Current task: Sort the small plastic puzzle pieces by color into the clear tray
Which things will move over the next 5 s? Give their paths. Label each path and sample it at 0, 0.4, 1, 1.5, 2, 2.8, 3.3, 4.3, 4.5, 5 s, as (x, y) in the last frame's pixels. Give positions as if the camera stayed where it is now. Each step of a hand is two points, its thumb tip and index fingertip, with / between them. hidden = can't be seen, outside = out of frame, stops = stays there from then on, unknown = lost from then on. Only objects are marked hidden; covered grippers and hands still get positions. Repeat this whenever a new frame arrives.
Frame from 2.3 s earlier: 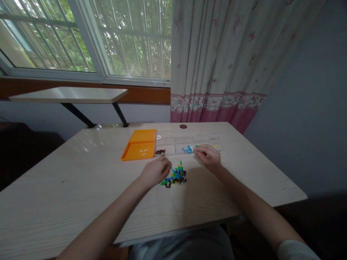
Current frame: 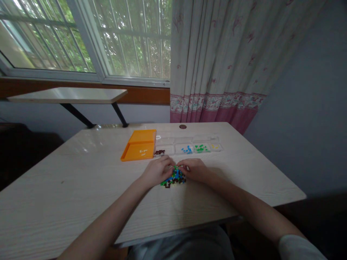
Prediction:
small green puzzle piece: (177, 166) (177, 166) (182, 160) (187, 152) (191, 152) (194, 153) (199, 147) hidden hidden hidden
left hand: (171, 169)/(174, 167) (174, 168)/(176, 167) (171, 164)/(175, 163) (172, 168)/(183, 165) (169, 169)/(176, 168) (166, 168)/(169, 166) (166, 168)/(167, 167) (176, 164)/(174, 169) stops
right hand: (180, 169)/(178, 167) (179, 169)/(178, 166) (184, 161)/(183, 159) (189, 155)/(188, 152) (193, 154)/(191, 152) (196, 154)/(193, 152) (201, 149)/(199, 146) (180, 169)/(177, 164) stops

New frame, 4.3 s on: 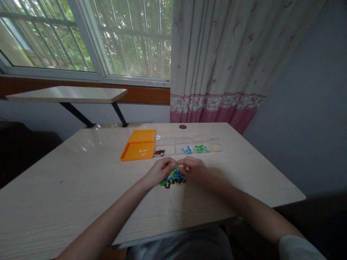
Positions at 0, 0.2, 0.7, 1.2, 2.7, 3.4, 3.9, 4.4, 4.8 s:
small green puzzle piece: (177, 165) (177, 165) (178, 165) (183, 158) (198, 145) hidden hidden hidden hidden
left hand: (176, 163)/(174, 169) (177, 163)/(174, 169) (178, 163)/(174, 169) (172, 163)/(173, 164) (168, 169)/(169, 170) (169, 169)/(169, 170) (173, 167)/(174, 168) stops
right hand: (179, 169)/(177, 164) (180, 168)/(177, 165) (180, 168)/(177, 165) (185, 160)/(183, 158) (200, 146)/(198, 143) (193, 153)/(191, 152) (182, 168)/(179, 166) stops

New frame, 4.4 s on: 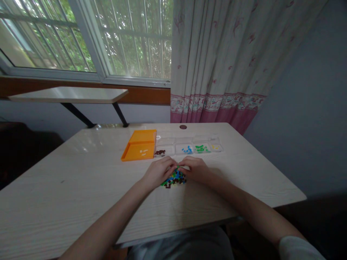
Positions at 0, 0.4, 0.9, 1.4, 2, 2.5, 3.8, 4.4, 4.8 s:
small green puzzle piece: (178, 167) (178, 165) (191, 154) (193, 152) (193, 152) (200, 145) hidden hidden hidden
small yellow puzzle piece: hidden hidden hidden hidden hidden hidden (178, 165) (183, 159) (193, 152)
right hand: (180, 170)/(179, 167) (181, 168)/(180, 166) (192, 155)/(190, 153) (194, 155)/(192, 151) (194, 154)/(192, 151) (202, 146)/(202, 144) (179, 167)/(179, 167) (184, 160)/(183, 159) (194, 153)/(192, 152)

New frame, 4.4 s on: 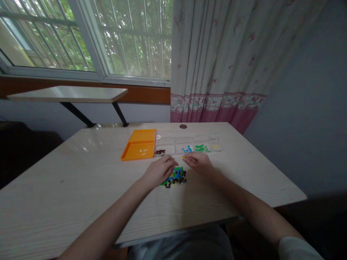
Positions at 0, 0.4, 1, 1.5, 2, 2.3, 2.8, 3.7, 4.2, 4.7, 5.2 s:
small yellow puzzle piece: (183, 158) (193, 151) (193, 152) (206, 143) (217, 144) hidden hidden hidden hidden hidden hidden
small green puzzle piece: hidden hidden hidden hidden hidden hidden hidden (194, 151) (195, 151) (203, 144) hidden
left hand: (172, 168)/(178, 165) (169, 168)/(173, 167) (169, 168)/(169, 168) (169, 168)/(169, 168) (168, 168)/(168, 168) (169, 167)/(169, 169) (174, 168)/(175, 169) (170, 170)/(174, 170) (170, 168)/(171, 169) stops
right hand: (184, 159)/(183, 158) (194, 152)/(192, 151) (194, 153)/(192, 152) (208, 145)/(206, 144) (218, 142)/(217, 141) (196, 151)/(193, 150) (180, 169)/(178, 167) (195, 152)/(193, 151) (196, 152)/(194, 150) (205, 144)/(203, 144) (187, 159)/(185, 158)

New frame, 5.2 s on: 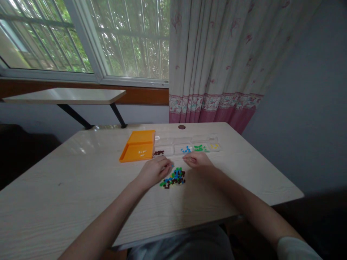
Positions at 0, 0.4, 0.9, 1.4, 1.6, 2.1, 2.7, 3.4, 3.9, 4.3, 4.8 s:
small blue puzzle piece: hidden (176, 166) (186, 154) (191, 152) (192, 152) (192, 151) (190, 147) hidden hidden hidden hidden
small green puzzle piece: hidden hidden hidden hidden hidden hidden hidden hidden hidden (178, 165) (190, 151)
right hand: (186, 159)/(184, 159) (178, 170)/(176, 167) (188, 156)/(186, 155) (193, 154)/(191, 153) (193, 153)/(191, 152) (194, 152)/(192, 151) (191, 149)/(190, 148) (180, 167)/(179, 167) (178, 169)/(177, 168) (179, 167)/(178, 166) (192, 153)/(189, 151)

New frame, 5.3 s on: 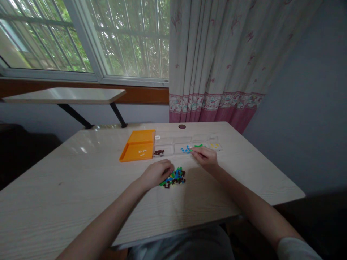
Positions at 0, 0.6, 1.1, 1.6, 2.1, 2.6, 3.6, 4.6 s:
small green puzzle piece: (191, 150) (195, 146) (198, 146) hidden hidden hidden hidden hidden
small blue puzzle piece: hidden hidden hidden hidden (176, 166) (186, 154) (189, 153) (190, 146)
left hand: (171, 171)/(173, 173) (171, 171)/(173, 173) (170, 171)/(171, 172) (173, 167)/(173, 168) (175, 168)/(175, 169) (173, 170)/(179, 168) (173, 172)/(177, 168) (173, 170)/(173, 171)
right hand: (193, 152)/(189, 151) (197, 149)/(194, 148) (200, 146)/(199, 146) (188, 159)/(186, 158) (178, 169)/(177, 167) (188, 156)/(186, 155) (190, 155)/(188, 153) (191, 147)/(191, 147)

